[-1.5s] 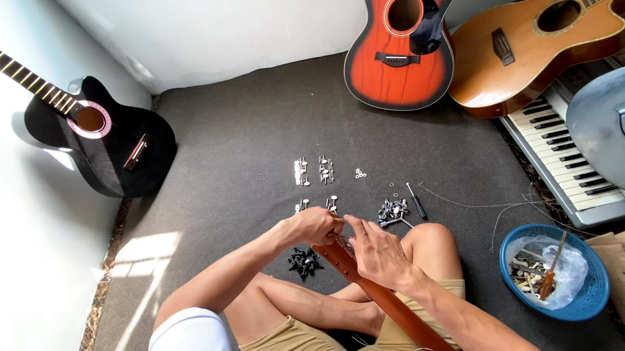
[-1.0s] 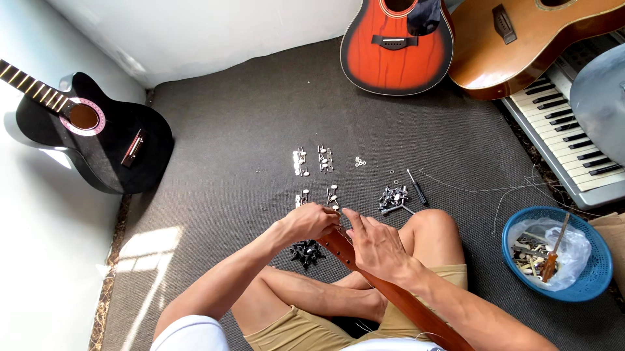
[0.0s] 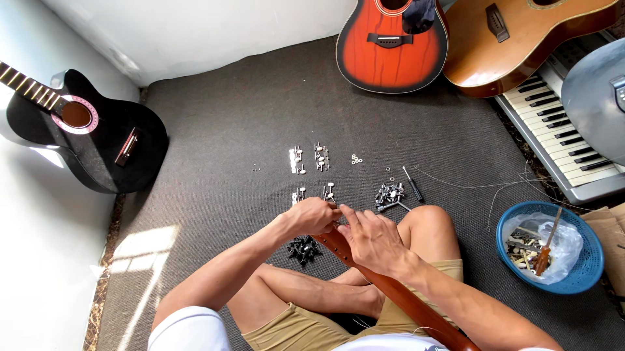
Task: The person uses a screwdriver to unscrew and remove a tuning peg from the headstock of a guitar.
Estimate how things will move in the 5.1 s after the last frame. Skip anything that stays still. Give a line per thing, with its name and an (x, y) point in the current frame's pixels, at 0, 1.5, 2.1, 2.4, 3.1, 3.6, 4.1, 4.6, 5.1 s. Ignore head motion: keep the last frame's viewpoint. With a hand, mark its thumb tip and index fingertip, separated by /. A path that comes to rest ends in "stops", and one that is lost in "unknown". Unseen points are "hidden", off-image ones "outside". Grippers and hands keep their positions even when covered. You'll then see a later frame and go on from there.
reddish-brown wooden guitar: (391, 290) (398, 298) (413, 306) (419, 313) (399, 300) (394, 295) stops

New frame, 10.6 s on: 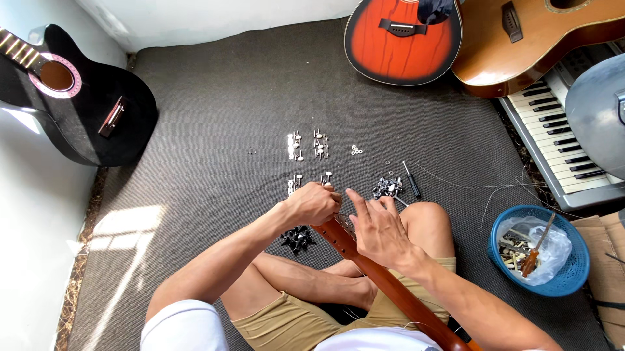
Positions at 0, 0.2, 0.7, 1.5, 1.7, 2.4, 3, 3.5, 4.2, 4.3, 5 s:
reddish-brown wooden guitar: (393, 289) (394, 290) (394, 290) (397, 291) (397, 291) (408, 306) (389, 296) (389, 296) (389, 296) (389, 296) (400, 301)
small red-handled screwdriver: (352, 218) (349, 219) (349, 220) (347, 219) (347, 219) (386, 207) (421, 201) (425, 205) (421, 204) stops
left hand: (335, 214)/(329, 211) (335, 213)/(330, 212) (333, 215)/(326, 211) (334, 217)/(328, 210) (334, 216)/(328, 210) (331, 215)/(330, 210) (308, 192)/(307, 187) (308, 185)/(307, 186) (318, 205)/(317, 205) (315, 206)/(316, 207) (329, 208)/(328, 195)
right hand: (354, 216)/(347, 190) (350, 221)/(342, 191) (351, 221)/(342, 193) (350, 218)/(340, 191) (348, 220)/(338, 193) (396, 208)/(395, 181) (431, 208)/(428, 198) (435, 208)/(433, 200) (431, 207)/(430, 201) (431, 207)/(430, 200) (420, 205)/(419, 201)

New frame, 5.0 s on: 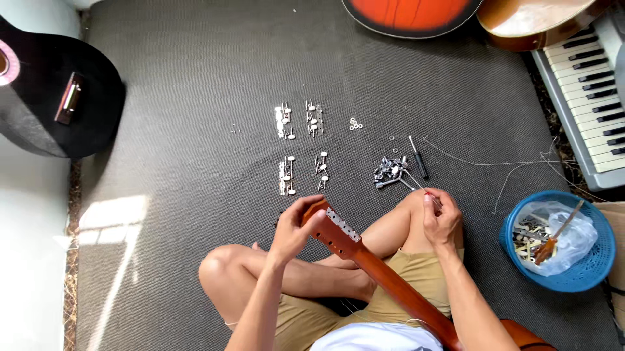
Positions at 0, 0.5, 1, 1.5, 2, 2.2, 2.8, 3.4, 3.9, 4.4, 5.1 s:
reddish-brown wooden guitar: (402, 291) (410, 294) (418, 295) (418, 295) (417, 294) (418, 301) (428, 304) stops
small red-handled screwdriver: (426, 193) (421, 201) (371, 239) (368, 238) (358, 242) (348, 239) stops
left hand: (322, 212)/(321, 193) (328, 212)/(326, 202) (329, 212)/(326, 202) (329, 213)/(326, 203) (327, 214)/(324, 203) (329, 226)/(333, 213) (332, 230)/(339, 225) stops
right hand: (429, 195)/(427, 189) (425, 201)/(420, 196) (372, 241)/(363, 237) (366, 241)/(358, 236) (357, 244)/(351, 238) (353, 241)/(351, 234) (349, 237)/(356, 233) (351, 246)/(350, 245) (360, 251)/(351, 246) (352, 241)/(354, 234) (354, 245)/(348, 237)

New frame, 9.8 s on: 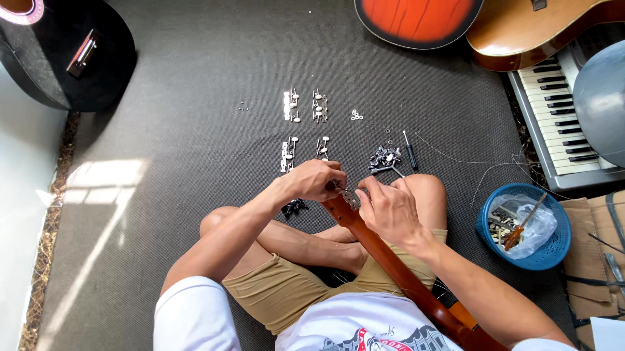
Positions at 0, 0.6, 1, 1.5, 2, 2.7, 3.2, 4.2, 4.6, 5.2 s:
right hand: (359, 193)/(358, 187) (357, 198)/(353, 186) (359, 191)/(356, 182) (357, 192)/(357, 182) (360, 189)/(356, 178) (355, 193)/(354, 180) (358, 195)/(355, 177) (360, 192)/(353, 172) stops

